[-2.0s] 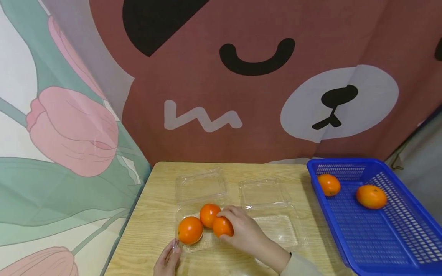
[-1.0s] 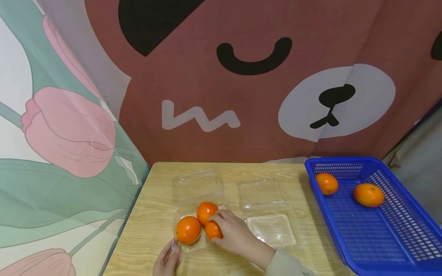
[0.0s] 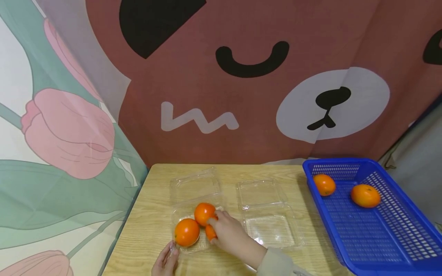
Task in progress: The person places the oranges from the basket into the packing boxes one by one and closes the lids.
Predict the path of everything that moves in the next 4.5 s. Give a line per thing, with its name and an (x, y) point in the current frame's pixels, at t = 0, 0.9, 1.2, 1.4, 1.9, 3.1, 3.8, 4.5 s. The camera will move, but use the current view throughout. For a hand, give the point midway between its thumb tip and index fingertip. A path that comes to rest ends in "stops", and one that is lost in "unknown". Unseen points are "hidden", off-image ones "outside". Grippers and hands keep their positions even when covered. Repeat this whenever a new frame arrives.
right hand: (210, 235) (213, 235) (213, 232) (212, 228) (214, 205) (222, 184) (223, 179) (226, 182)

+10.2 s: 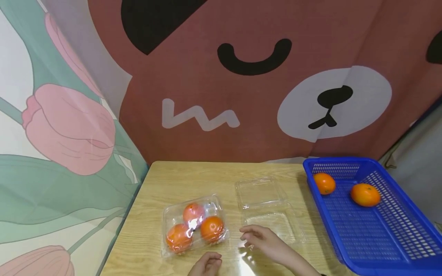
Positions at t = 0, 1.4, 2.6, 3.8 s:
right hand: (244, 234) (288, 239) (309, 222) (348, 198)

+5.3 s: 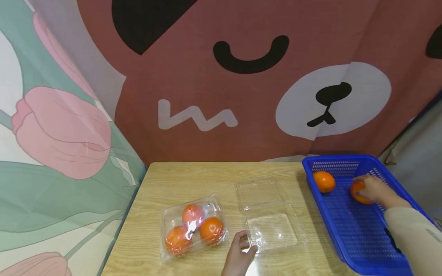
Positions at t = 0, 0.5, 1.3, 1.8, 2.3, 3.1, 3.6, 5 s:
large orange: (360, 192) (360, 192) (360, 192) (357, 193) (355, 196) (336, 203) (318, 208) (268, 226)
right hand: (361, 188) (361, 189) (360, 191) (356, 191) (353, 195) (333, 203) (315, 208) (265, 224)

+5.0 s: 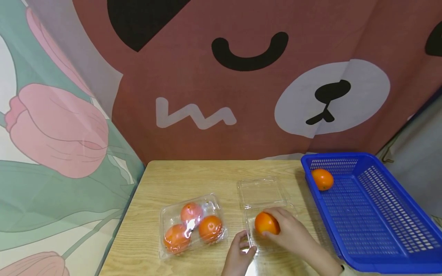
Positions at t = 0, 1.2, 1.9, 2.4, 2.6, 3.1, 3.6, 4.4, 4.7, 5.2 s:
right hand: (264, 223) (258, 225) (257, 224) (261, 223) (262, 224) (264, 223) (273, 211) (297, 186) (301, 182) (311, 176)

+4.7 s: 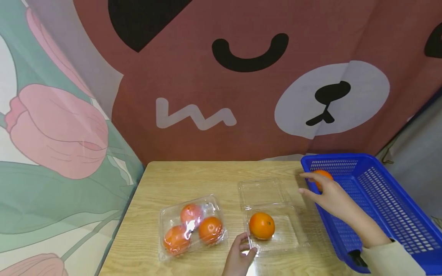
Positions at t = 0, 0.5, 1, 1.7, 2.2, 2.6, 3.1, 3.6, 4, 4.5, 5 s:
right hand: (301, 183) (311, 177) (320, 172) (323, 171) (320, 174) (319, 177) (321, 178) (324, 176) (328, 174) (326, 175) (319, 178)

